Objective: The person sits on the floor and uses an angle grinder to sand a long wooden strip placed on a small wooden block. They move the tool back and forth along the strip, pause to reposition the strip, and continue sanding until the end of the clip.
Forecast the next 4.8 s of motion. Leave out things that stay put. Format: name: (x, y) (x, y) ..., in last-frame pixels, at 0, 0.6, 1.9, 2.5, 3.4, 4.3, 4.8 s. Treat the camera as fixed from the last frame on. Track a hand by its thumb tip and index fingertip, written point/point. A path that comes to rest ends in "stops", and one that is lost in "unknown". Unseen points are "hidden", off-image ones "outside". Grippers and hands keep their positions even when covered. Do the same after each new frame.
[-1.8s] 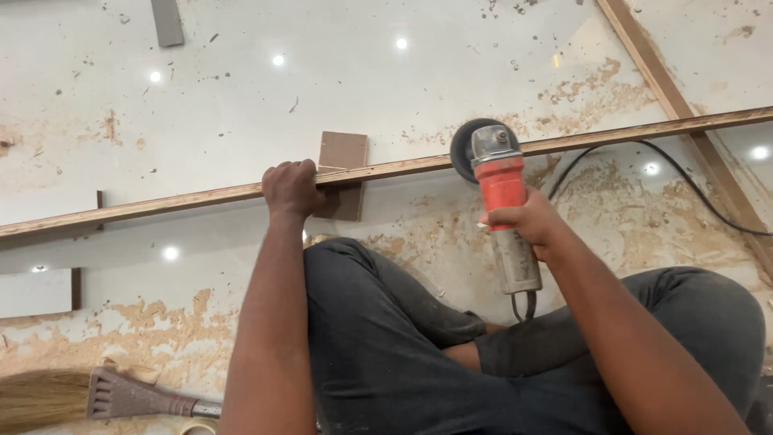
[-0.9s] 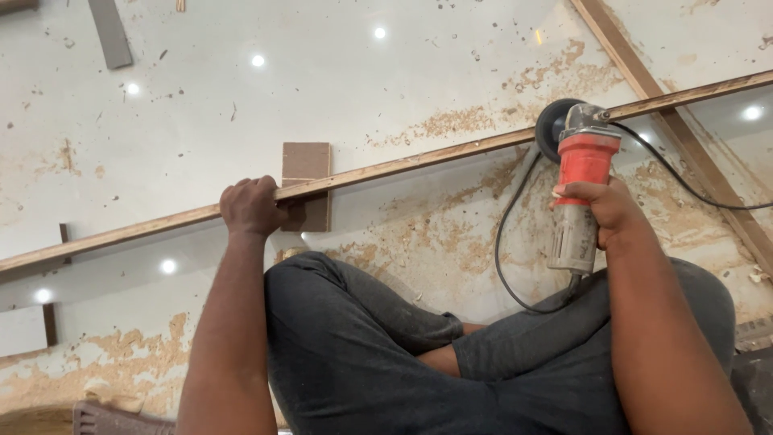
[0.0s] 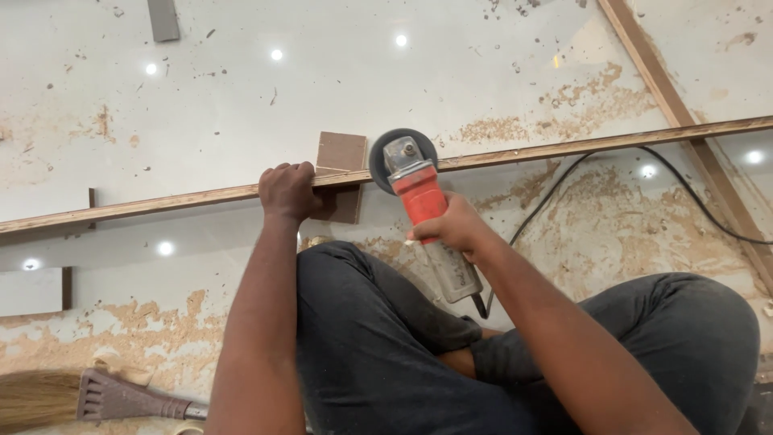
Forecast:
red and grey angle grinder: (426, 208) (519, 205) (461, 204) (547, 189) (449, 206) (483, 218) (579, 200)
long plywood strip: (366, 176) (387, 171) (377, 170) (383, 170) (367, 173) (379, 169) (383, 169)
left hand: (325, 193)/(306, 187) (326, 191)/(307, 184) (325, 189)/(304, 182) (324, 189)/(304, 183) (303, 191)/(301, 177) stops
right hand: (412, 234)/(420, 207) (500, 229)/(509, 211) (447, 227)/(454, 209) (526, 204)/(533, 200) (442, 238)/(445, 215) (474, 248)/(479, 225) (560, 214)/(561, 207)

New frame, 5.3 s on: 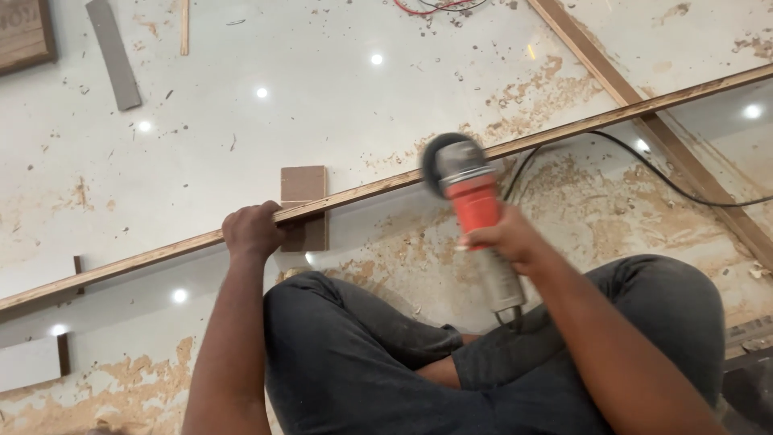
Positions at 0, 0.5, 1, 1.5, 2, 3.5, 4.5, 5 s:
red and grey angle grinder: (476, 215) (520, 198) (538, 191) (468, 209) (614, 169) (414, 232) (524, 196) (577, 181)
long plywood strip: (350, 196) (353, 196) (352, 194) (352, 194) (359, 191) (325, 203) (344, 192) (342, 191)
left hand: (278, 229)/(278, 212) (277, 227)/(276, 213) (275, 227)/(276, 215) (276, 227)/(276, 214) (274, 226)/(260, 222) (304, 214)/(298, 206) (310, 208)/(300, 209) (303, 209)/(298, 206)
right hand: (463, 243)/(468, 217) (503, 217)/(507, 205) (522, 207)/(526, 196) (456, 237)/(462, 213) (596, 178)/(589, 179) (408, 260)/(409, 234) (507, 217)/(514, 204) (556, 193)/(560, 186)

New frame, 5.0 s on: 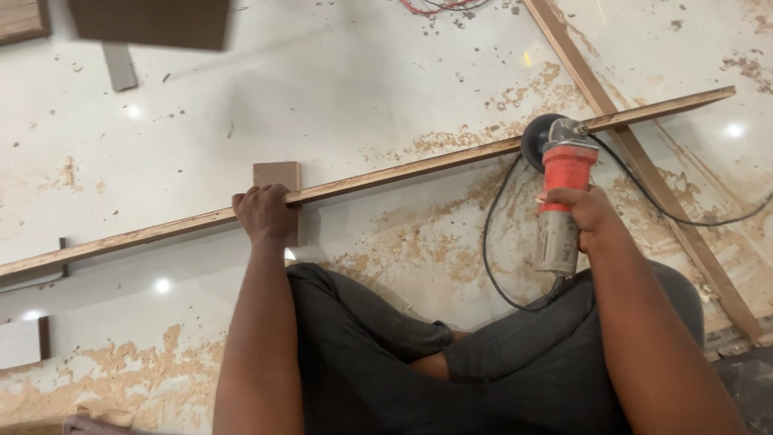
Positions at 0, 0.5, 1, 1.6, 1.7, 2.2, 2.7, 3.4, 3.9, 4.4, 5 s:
red and grey angle grinder: (563, 185) (421, 204) (420, 218) (534, 185) (538, 190) (391, 213) (490, 188) (415, 208) (467, 192) (549, 195) (386, 225)
right hand: (542, 196)/(546, 189) (408, 228)/(415, 210) (406, 243)/(414, 223) (515, 203)/(519, 196) (521, 203)/(523, 198) (379, 236)/(389, 220) (472, 207)/(479, 198) (398, 234)/(410, 215) (449, 213)/(458, 202) (531, 212)/(534, 201) (379, 250)/(385, 230)

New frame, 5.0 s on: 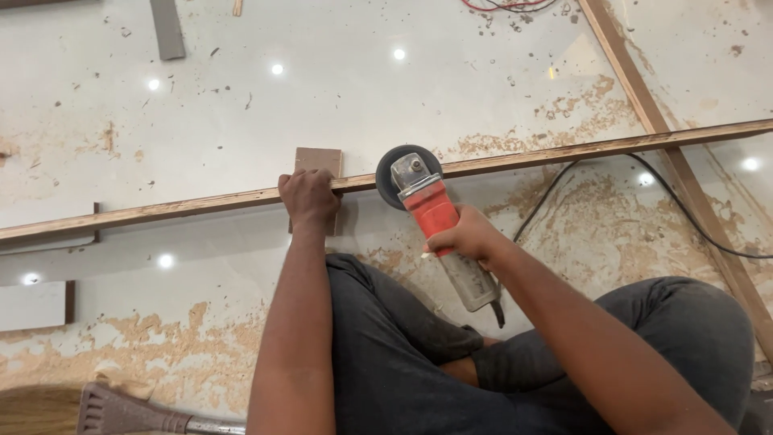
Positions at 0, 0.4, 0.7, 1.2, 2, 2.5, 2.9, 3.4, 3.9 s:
red and grey angle grinder: (437, 221) (499, 213) (547, 206) (595, 216) (428, 217) (543, 203) (480, 209) (509, 220) (657, 198)
long plywood strip: (367, 181) (374, 177) (373, 178) (374, 179) (360, 179) (371, 177) (377, 175) (376, 178) (384, 175)
left hand: (335, 190)/(329, 187) (339, 187)/(331, 186) (339, 187)/(332, 186) (339, 188)/(334, 181) (319, 188)/(321, 163) (331, 185)/(327, 167) (328, 185)/(326, 167) (323, 185)/(329, 168) (338, 184)/(331, 166)
right hand: (429, 245)/(433, 226) (487, 237)/(493, 218) (533, 225)/(536, 213) (578, 227)/(579, 214) (415, 242)/(424, 223) (526, 221)/(531, 212) (467, 234)/(470, 219) (493, 241)/(496, 222) (637, 201)/(634, 195)

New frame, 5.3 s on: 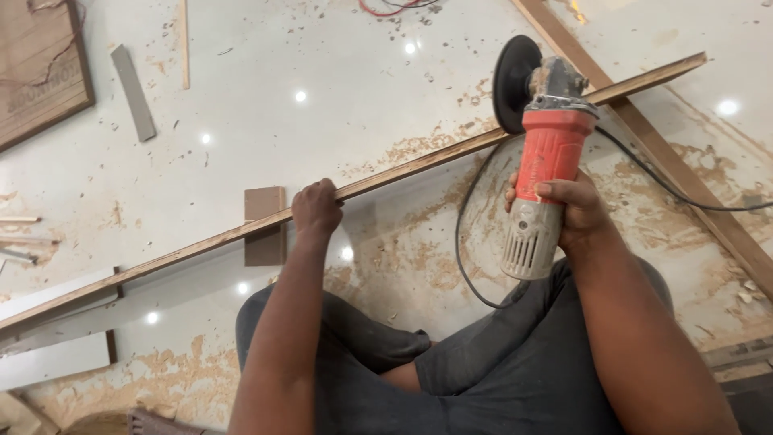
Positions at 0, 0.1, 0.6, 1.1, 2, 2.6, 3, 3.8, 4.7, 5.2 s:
red and grey angle grinder: (547, 155) (543, 161) (510, 195) (435, 225) (413, 229) (493, 198) (565, 164) (399, 215) (513, 178) (532, 177)
long plywood strip: (350, 191) (340, 197) (317, 214) (309, 214) (289, 220) (305, 215) (326, 208) (302, 217) (311, 214) (321, 211)
left hand: (342, 202)/(330, 200) (324, 210)/(315, 205) (294, 226)/(285, 221) (307, 223)/(290, 223) (302, 221)/(296, 224) (309, 220)/(297, 218) (316, 220)/(302, 219) (299, 223)/(293, 223) (307, 223)/(295, 221) (307, 222)/(294, 223)
right hand: (543, 188)/(520, 172) (544, 189)/(520, 173) (512, 232)/(494, 210) (428, 262)/(434, 233) (400, 261)/(414, 236) (477, 226)/(486, 209) (545, 185)/(554, 176) (388, 244)/(399, 229) (492, 204)/(506, 192) (509, 202)/(523, 188)

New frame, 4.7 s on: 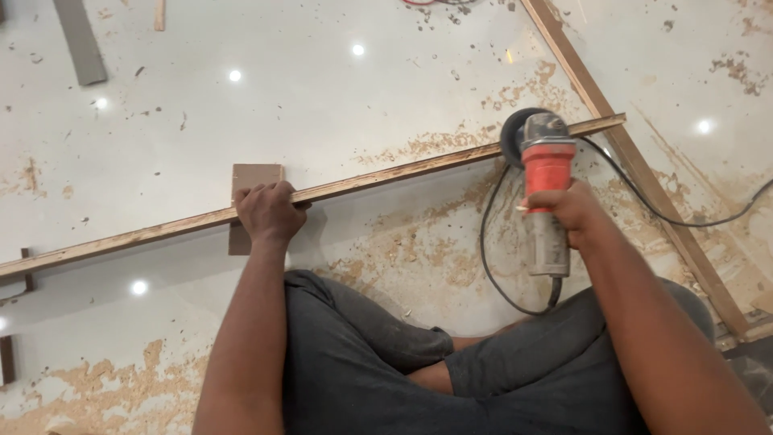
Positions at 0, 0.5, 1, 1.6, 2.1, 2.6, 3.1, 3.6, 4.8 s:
red and grey angle grinder: (546, 181) (560, 182) (452, 230) (447, 214) (492, 199) (561, 184) (454, 227) (435, 215) (465, 196)
long plywood strip: (310, 193) (322, 191) (307, 196) (309, 197) (316, 194) (321, 192) (310, 198) (307, 196) (338, 182)
left hand: (304, 203)/(291, 199) (303, 202)/(290, 201) (304, 205)/(289, 202) (307, 204)/(292, 205) (308, 202)/(293, 203) (307, 202)/(291, 204) (299, 204)/(289, 205) (303, 203)/(287, 205) (286, 193)/(287, 193)
right hand: (526, 202)/(532, 193) (540, 202)/(546, 191) (442, 261)/(445, 238) (436, 244)/(442, 221) (480, 226)/(485, 206) (542, 203)/(546, 195) (444, 256)/(446, 231) (425, 245)/(430, 220) (454, 232)/(460, 207)

